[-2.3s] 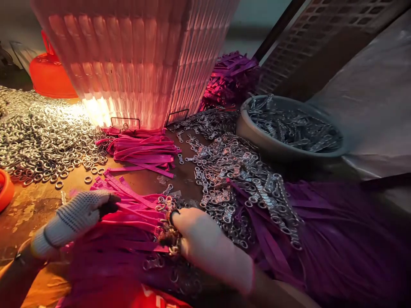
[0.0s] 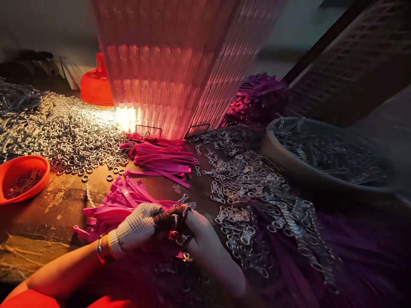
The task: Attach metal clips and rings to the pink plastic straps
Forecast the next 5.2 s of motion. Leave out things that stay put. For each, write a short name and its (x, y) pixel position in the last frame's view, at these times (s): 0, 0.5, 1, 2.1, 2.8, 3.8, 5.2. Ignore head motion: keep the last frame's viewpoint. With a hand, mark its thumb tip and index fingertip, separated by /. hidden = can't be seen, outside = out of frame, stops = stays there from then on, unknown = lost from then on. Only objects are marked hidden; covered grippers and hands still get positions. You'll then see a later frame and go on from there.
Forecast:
metal clip: (179, 214) (172, 209) (208, 185) (178, 203) (174, 203) (180, 220) hidden
pink plastic strap: hidden hidden hidden (166, 214) (163, 212) (156, 211) hidden
left hand: (175, 217)/(166, 230) (170, 208)/(164, 216) unknown
right hand: (180, 227)/(167, 219) (178, 220)/(174, 221) (212, 197)/(204, 197) (184, 211)/(179, 215) (187, 220)/(177, 211) (183, 229)/(183, 230) (176, 218)/(169, 202)

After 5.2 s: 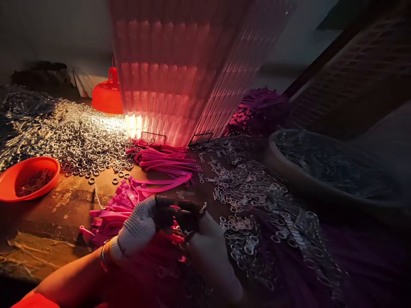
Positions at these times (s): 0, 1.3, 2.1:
metal clip: (178, 210) (209, 190) (186, 206)
pink plastic strap: hidden (169, 193) (177, 215)
left hand: (173, 212)/(175, 202) (187, 177)/(187, 176) unknown
right hand: (182, 221)/(175, 205) (212, 196)/(201, 188) (197, 218)/(189, 217)

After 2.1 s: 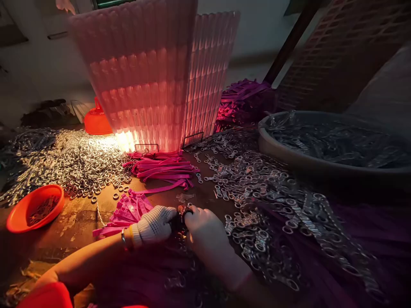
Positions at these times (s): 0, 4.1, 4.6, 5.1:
pile of pink straps with clips: (141, 252) (139, 220) (143, 242) (143, 242)
right hand: (195, 223)/(187, 223) (148, 238)/(154, 214) (216, 218)/(208, 210) (228, 221)/(225, 214)

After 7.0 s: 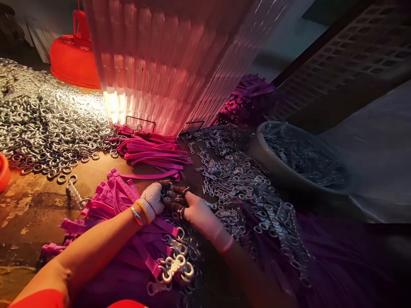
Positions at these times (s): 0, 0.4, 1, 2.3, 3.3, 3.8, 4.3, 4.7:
handful of metal rings: (165, 192) (163, 183) (161, 178) (169, 194) (154, 182) (150, 194) (139, 203) hidden
metal clip: hidden hidden hidden (191, 191) (174, 169) (188, 200) (183, 202) (179, 204)
pink plastic strap: hidden hidden hidden hidden (160, 171) (170, 193) (153, 214) (165, 220)
left hand: (171, 184)/(169, 184) (168, 169)/(170, 174) (158, 165)/(165, 169) (183, 189)/(179, 189) (165, 169)/(164, 166) (158, 182)/(158, 182) (153, 184)/(154, 186) (172, 203)/(166, 219)
right hand: (168, 205)/(167, 190) (173, 210)/(165, 202) (177, 212)/(164, 206) (194, 197)/(185, 180) (174, 170)/(174, 168) (192, 205)/(184, 208) unknown

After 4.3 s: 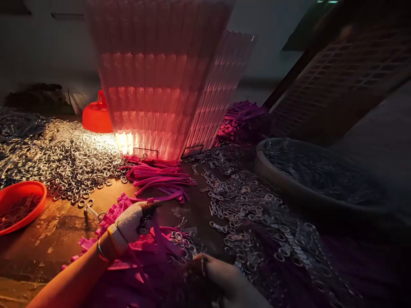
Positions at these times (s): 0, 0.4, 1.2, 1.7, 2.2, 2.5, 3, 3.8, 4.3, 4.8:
handful of metal rings: (145, 222) hidden hidden hidden (166, 236) (166, 242) hidden hidden hidden hidden
metal clip: (184, 222) (181, 224) (181, 236) (182, 250) hidden hidden hidden hidden hidden hidden
pink plastic strap: (157, 233) (167, 239) (170, 236) (153, 235) hidden hidden hidden hidden hidden hidden
metal clip: hidden hidden hidden hidden (218, 222) (209, 222) (190, 229) (187, 236) (187, 231) (203, 223)
pink plastic strap: hidden hidden hidden hidden hidden hidden hidden (168, 237) (160, 249) hidden
left hand: (156, 205)/(158, 207) (173, 222)/(168, 237) (174, 245)/(178, 251) (136, 218)/(141, 219) (177, 219)/(183, 221) (182, 230)/(188, 221) (182, 241)/(187, 225) (187, 240)/(181, 249) (186, 217)/(182, 225) unknown

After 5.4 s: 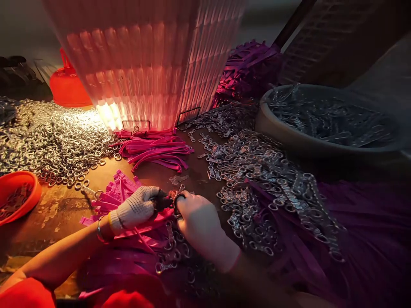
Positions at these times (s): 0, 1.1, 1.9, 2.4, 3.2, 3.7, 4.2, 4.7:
metal clip: (175, 198) (184, 212) hidden hidden hidden hidden hidden hidden
pink plastic strap: (157, 217) (149, 212) hidden hidden hidden hidden hidden hidden
metal clip: hidden hidden (179, 197) (171, 211) (173, 204) (197, 193) (199, 186) (174, 197)
left hand: (169, 202)/(164, 209) (144, 189)/(148, 182) (175, 218)/(181, 191) (180, 225)/(187, 198) (169, 206)/(165, 212) (187, 178)/(186, 178) unknown
right hand: (187, 213)/(178, 209) (209, 183)/(207, 183) (189, 201)/(175, 194) (183, 218)/(166, 205) (189, 214)/(177, 207) (205, 201)/(198, 202) (210, 202)/(194, 193) (186, 209)/(176, 206)

